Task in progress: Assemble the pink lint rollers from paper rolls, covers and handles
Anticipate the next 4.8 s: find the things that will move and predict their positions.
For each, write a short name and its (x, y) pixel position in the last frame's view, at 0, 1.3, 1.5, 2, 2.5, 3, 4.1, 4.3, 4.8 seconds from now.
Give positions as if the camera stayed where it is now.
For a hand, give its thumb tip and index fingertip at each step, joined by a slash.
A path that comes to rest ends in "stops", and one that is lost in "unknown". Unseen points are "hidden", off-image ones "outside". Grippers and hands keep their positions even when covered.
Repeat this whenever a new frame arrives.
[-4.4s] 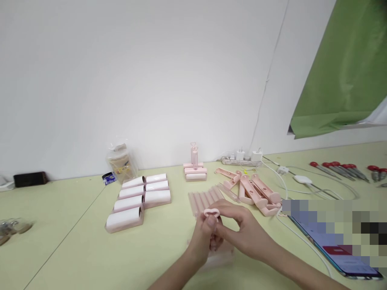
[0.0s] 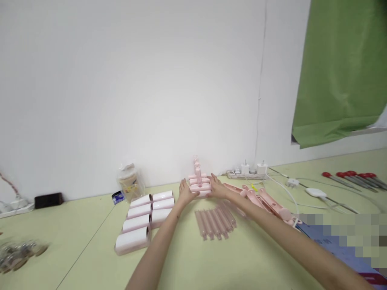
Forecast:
white paper roll: (132, 238) (247, 243) (251, 245) (254, 237) (246, 275) (238, 288) (238, 289) (237, 289) (208, 218)
translucent pink roller cover: (134, 246) (232, 219) (233, 217) (202, 254) (197, 248) stops
round pink end cap: hidden hidden hidden hidden hidden (232, 242) (231, 257) (230, 257) (196, 200)
round pink end cap: hidden hidden hidden hidden hidden (248, 245) (254, 261) (255, 263) (247, 244)
left hand: (197, 189)/(192, 179) (230, 248)/(247, 244) (224, 243)/(243, 238) (190, 264)/(185, 243) (255, 268)/(239, 248) (239, 272)/(237, 260) (238, 276)/(224, 253) (234, 271)/(223, 253) (201, 203)/(202, 204)
right hand: (204, 191)/(203, 180) (240, 216)/(225, 225) (240, 219)/(233, 227) (243, 216)/(238, 220) (236, 232)/(224, 246) (232, 241)/(230, 240) (238, 262)/(228, 260) (237, 257)/(228, 259) (239, 240)/(236, 240)

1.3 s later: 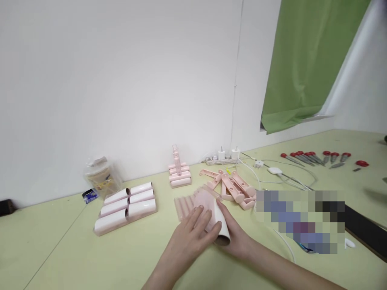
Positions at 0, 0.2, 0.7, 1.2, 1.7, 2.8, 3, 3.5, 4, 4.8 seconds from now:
white paper roll: (218, 223) (222, 223) (224, 217) (216, 251) (209, 263) (209, 264) (208, 264) (184, 206) (204, 216) (207, 220)
translucent pink roller cover: (204, 205) (204, 203) (176, 241) (167, 239) stops
round pink end cap: hidden hidden hidden hidden (206, 224) (203, 238) (202, 239) (171, 191) (194, 205) hidden
round pink end cap: hidden hidden hidden hidden (219, 224) (223, 238) (223, 240) (217, 225) (217, 227) (218, 232)
left hand: (202, 231)/(218, 224) (197, 227)/(214, 220) (166, 251)/(162, 232) (223, 244)/(212, 227) (210, 250)/(210, 238) (209, 254)/(199, 234) (205, 250)/(198, 235) (176, 193)/(178, 193) (196, 204)/(209, 210) (200, 207)/(211, 214)
right hand: (213, 200)/(200, 210) (214, 202)/(207, 210) (216, 199)/(212, 203) (209, 214)/(199, 228) (205, 223)/(204, 222) (209, 241)/(201, 241) (209, 238)/(201, 240) (211, 222)/(209, 222) (212, 229)/(211, 224) (215, 229)/(214, 225)

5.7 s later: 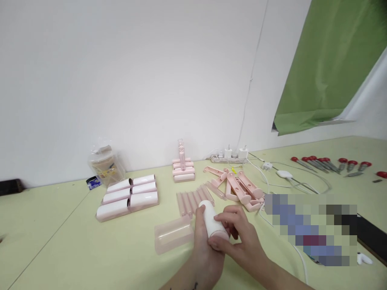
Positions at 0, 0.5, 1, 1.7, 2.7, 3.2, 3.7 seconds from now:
white paper roll: (212, 223) (217, 232) (193, 222) (196, 201) (191, 223) (207, 279) (194, 283)
round pink end cap: (219, 238) (221, 261) (197, 246) (201, 222) hidden hidden hidden
pink roller frame: hidden hidden (241, 195) (210, 202) (204, 224) (222, 284) (207, 272)
left hand: (204, 203)/(217, 214) (206, 204)/(224, 214) (185, 196)/(196, 206) (190, 178)/(204, 185) (214, 234)/(199, 201) unknown
right hand: (212, 237)/(216, 217) (220, 273)/(209, 213) (226, 179)/(229, 178) (209, 170)/(208, 182) (205, 215)/(197, 201) outside outside/(205, 266)

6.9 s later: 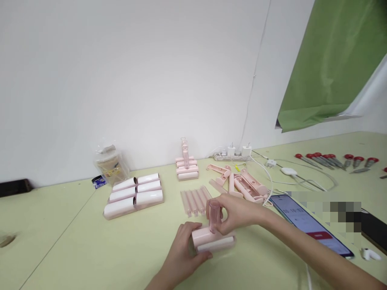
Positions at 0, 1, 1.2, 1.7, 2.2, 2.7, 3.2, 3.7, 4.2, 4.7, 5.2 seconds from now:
white paper roll: (215, 244) (215, 247) (214, 247) (212, 247) (212, 245) (213, 247) (212, 255) (210, 258) (210, 260) (216, 259) (217, 263)
translucent pink roller cover: (216, 249) (216, 252) (216, 251) (214, 253) (214, 251) (215, 252) (215, 261) (212, 265) (211, 266) (218, 265) (219, 270)
pink roller frame: (210, 234) (211, 236) (210, 236) (211, 236) (211, 234) (212, 236) (209, 247) (210, 249) (210, 251) (219, 249) (219, 252)
translucent pink handle tube: (214, 216) (221, 220) (219, 220) (211, 220) (211, 220) (213, 220) (208, 223) (209, 233) (210, 236) stops
pink heart-shaped handle cap: hidden hidden hidden hidden hidden (268, 181) (242, 191) (207, 215) (207, 216) (210, 213) (211, 216)
left hand: (207, 254)/(202, 228) (206, 254)/(201, 228) (207, 255)/(202, 230) (203, 254)/(201, 229) (202, 252)/(201, 229) (202, 254)/(201, 229) (211, 227)/(203, 205) (221, 236)/(212, 231) (221, 237)/(212, 236) (213, 210)/(212, 223) (194, 215)/(209, 234)
right hand: (221, 230)/(215, 225) (222, 233)/(211, 231) (221, 233)/(209, 234) (243, 193)/(231, 174) (267, 183)/(269, 181) (264, 186)/(266, 184) (233, 199)/(229, 188) (209, 225)/(200, 213) (211, 225)/(207, 220) (209, 227)/(210, 222) (203, 216)/(200, 217)

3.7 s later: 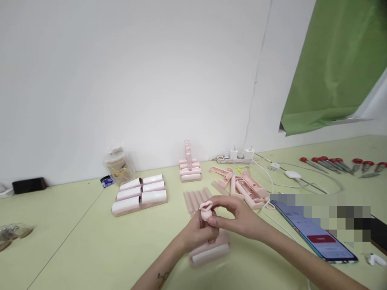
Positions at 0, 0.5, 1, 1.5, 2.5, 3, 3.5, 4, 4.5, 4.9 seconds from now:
white paper roll: (210, 253) (210, 254) (216, 253) (216, 256) (217, 257) (216, 256) (207, 258) (191, 182) stops
translucent pink roller cover: (212, 259) (211, 259) (217, 259) (218, 262) (218, 263) (216, 261) (206, 263) (191, 186) stops
pink roller frame: (210, 244) (210, 245) (219, 244) (219, 245) (219, 248) (217, 246) (210, 248) (190, 177) stops
translucent pink handle tube: (209, 229) (210, 230) (211, 230) (211, 231) (210, 236) (209, 233) (208, 231) (190, 165) stops
pink heart-shaped handle cap: (206, 209) (207, 210) (209, 208) (210, 210) (207, 213) (207, 212) (208, 212) (189, 153) (190, 156) (190, 156)
white paper roll: (154, 197) (154, 197) (154, 197) (154, 197) (154, 197) (154, 197) (154, 197) (154, 197) (166, 216) (197, 235)
translucent pink roller cover: (154, 203) (154, 203) (154, 203) (154, 203) (154, 203) (154, 203) (154, 203) (156, 204) (167, 224) (178, 239)
left hand: (221, 232)/(212, 228) (220, 232)/(212, 232) (213, 208)/(213, 221) (195, 211)/(210, 230) (209, 212)/(208, 227) (196, 207)/(208, 233) (195, 203)/(212, 221) (152, 208)/(153, 198) (161, 224)/(163, 208) (191, 243)/(179, 209)
right hand: (209, 221)/(201, 210) (211, 221)/(208, 216) (209, 223)/(210, 219) (204, 212)/(201, 213) (204, 223)/(195, 228) (202, 230)/(197, 219) (223, 269)/(212, 240) (194, 181)/(193, 175) (200, 194)/(194, 182) (200, 256)/(188, 217)

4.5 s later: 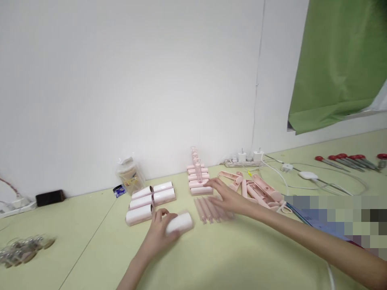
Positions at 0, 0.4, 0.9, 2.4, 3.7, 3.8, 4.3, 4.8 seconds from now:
white paper roll: (178, 223) (212, 241) (237, 217) (241, 220) (233, 208) (237, 213) (227, 227) (197, 206)
translucent pink roller cover: (181, 230) (194, 245) (199, 237) (216, 247) (208, 241) stops
round pink end cap: hidden hidden (208, 238) (241, 208) (230, 213) (242, 227) (230, 254) (202, 227)
round pink end cap: hidden hidden (204, 240) hidden hidden hidden (224, 199) hidden
left hand: (174, 231)/(175, 215) (206, 250)/(191, 215) (197, 242)/(187, 218) (206, 256)/(208, 233) (230, 221)/(232, 204) (236, 228)/(242, 214) (214, 198)/(217, 193) (187, 185)/(202, 192)
right hand: (211, 199)/(205, 187) (217, 262)/(201, 223) (239, 221)/(234, 204) (249, 211)/(237, 207) (242, 201)/(230, 192) (242, 212)/(232, 193) (237, 261)/(221, 211) (220, 164)/(220, 163)

